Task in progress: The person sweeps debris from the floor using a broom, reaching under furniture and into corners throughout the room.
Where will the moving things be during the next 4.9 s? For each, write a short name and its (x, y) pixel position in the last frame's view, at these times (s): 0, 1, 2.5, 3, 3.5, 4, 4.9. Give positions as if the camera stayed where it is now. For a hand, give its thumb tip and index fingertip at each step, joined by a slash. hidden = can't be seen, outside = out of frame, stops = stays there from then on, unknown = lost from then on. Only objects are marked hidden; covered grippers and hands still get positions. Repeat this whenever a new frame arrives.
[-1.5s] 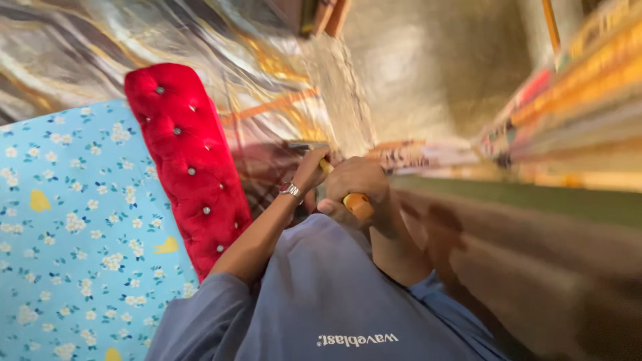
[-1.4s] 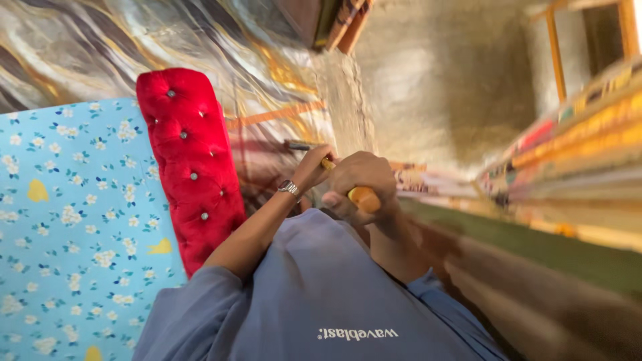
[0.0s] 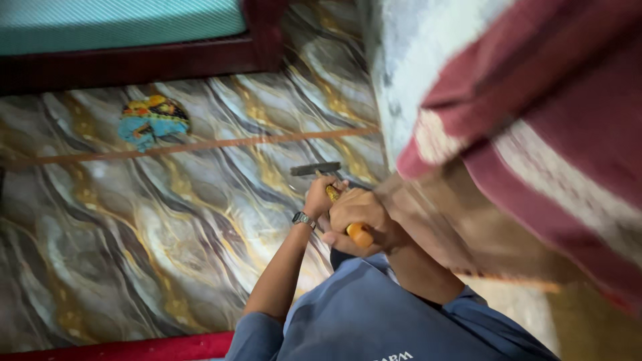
broom with yellow patterned handle and black bristles: (329, 189) outside outside outside outside outside outside
left hand: (346, 189)/(336, 190) (315, 15)/(315, 14) outside outside outside outside outside
right hand: (329, 237)/(344, 232) outside outside outside outside outside outside

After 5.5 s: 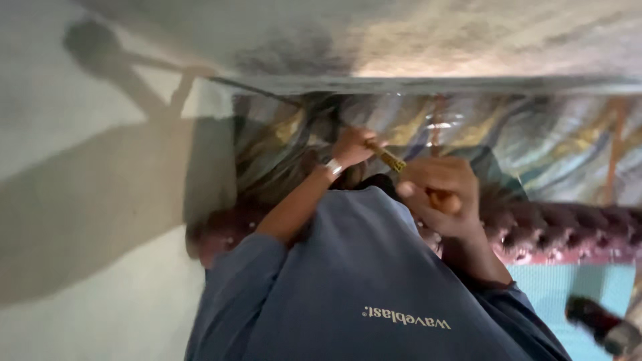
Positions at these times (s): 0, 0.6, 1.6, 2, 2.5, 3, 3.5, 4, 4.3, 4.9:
broom with yellow patterned handle and black bristles: (368, 144) (372, 135) (322, 125) (291, 131) (317, 126) (346, 128) (406, 131) (307, 138) (392, 124) (387, 136)
left hand: (381, 147)/(368, 146) (375, 132)/(370, 130) (326, 124)/(319, 128) (298, 132)/(293, 132) (326, 126)/(319, 129) (359, 129)/(350, 131) (411, 136)/(398, 137) (311, 136)/(307, 135) (396, 133)/(394, 130) (388, 145)/(381, 142)
right hand: (395, 185)/(406, 191) (415, 163)/(417, 173) (344, 139)/(359, 150) (331, 146)/(337, 155) (357, 141)/(372, 152) (366, 149)/(383, 159) (431, 161)/(440, 166) (342, 156)/(356, 164) (416, 141)/(419, 150) (446, 192)/(458, 186)

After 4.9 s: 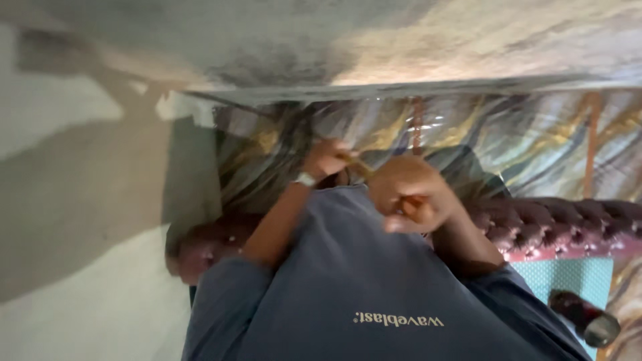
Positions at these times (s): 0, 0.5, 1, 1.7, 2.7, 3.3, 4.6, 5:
broom with yellow patterned handle and black bristles: (341, 154) (305, 141) (399, 138) (284, 151) (450, 123) (382, 130) (468, 139) (559, 185)
left hand: (352, 159)/(346, 155) (315, 143)/(309, 143) (406, 145)/(402, 141) (288, 149)/(284, 146) (430, 124)/(439, 118) (383, 156)/(383, 125) (451, 147)/(441, 145) (510, 193)/(492, 180)
right hand: (375, 219)/(389, 212) (327, 162)/(347, 175) (370, 166)/(380, 165) (307, 166)/(330, 172) (505, 107)/(513, 131) (412, 117)/(433, 141) (475, 167)/(490, 176) outside

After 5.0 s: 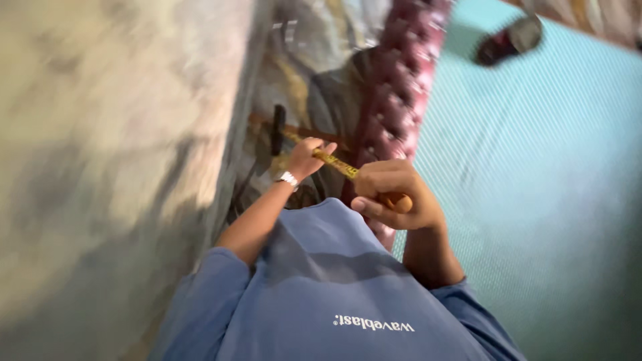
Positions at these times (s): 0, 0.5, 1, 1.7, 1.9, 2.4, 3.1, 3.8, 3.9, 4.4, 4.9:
broom with yellow patterned handle and black bristles: (319, 153) (335, 237) (321, 342) outside (299, 333) (311, 261) (296, 360) (319, 229) (319, 245) outside (309, 300)
left hand: (333, 146)/(318, 153) (339, 223)/(325, 216) (313, 316)/(309, 300) (281, 342)/(279, 337) (291, 307)/(289, 296) (307, 237)/(308, 229) (282, 335)/(285, 336) (316, 209)/(316, 203) (316, 226)/(315, 218) outside/(279, 351) (298, 272)/(300, 268)
right hand: (354, 203)/(367, 207) (353, 318)/(354, 320) outside outside outside (293, 351)/(293, 350) outside (297, 308)/(296, 314) (302, 331)/(299, 335) outside (293, 360)/outside

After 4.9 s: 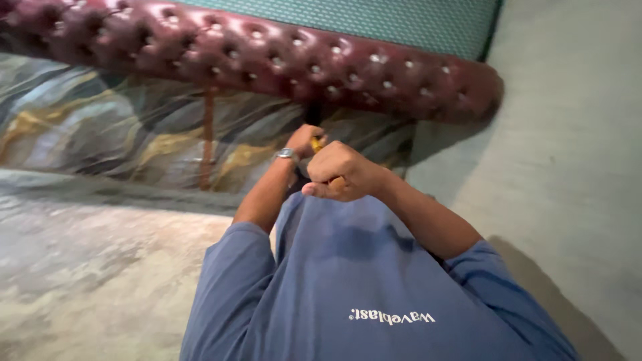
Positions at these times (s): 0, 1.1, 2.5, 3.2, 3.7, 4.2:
broom with yellow patterned handle and black bristles: (316, 142) (436, 156) (392, 160) (264, 140) (295, 138) (293, 153)
left hand: (323, 146)/(319, 143) (434, 164)/(435, 162) (391, 167)/(392, 158) (277, 138)/(270, 138) (315, 133)/(302, 134) (312, 142)/(306, 144)
right hand: (306, 192)/(340, 179) (431, 182)/(454, 182) (377, 198)/(409, 194) (271, 190)/(298, 179) (341, 187)/(364, 183) (277, 212)/(303, 194)

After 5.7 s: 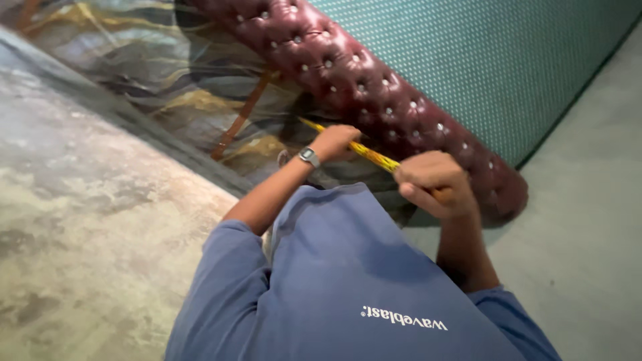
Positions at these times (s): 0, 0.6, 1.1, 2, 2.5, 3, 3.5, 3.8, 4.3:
broom with yellow patterned handle and black bristles: (353, 145) (359, 175) (321, 133) (282, 125) (287, 113) (258, 112) (229, 75) (279, 119) (200, 84)
left hand: (356, 153)/(355, 143) (354, 179)/(356, 171) (318, 140)/(311, 131) (290, 128)/(288, 122) (311, 123)/(307, 118) (283, 116)/(279, 116) (260, 79)/(254, 82) (317, 125)/(311, 128) (236, 89)/(229, 90)
right hand: (400, 188)/(422, 192) (352, 225)/(382, 220) (384, 204)/(396, 208) (295, 188)/(320, 184) (298, 136)/(321, 143) (217, 146)/(246, 141) (239, 110)/(260, 116) (202, 121)/(237, 115) (180, 122)/(201, 117)

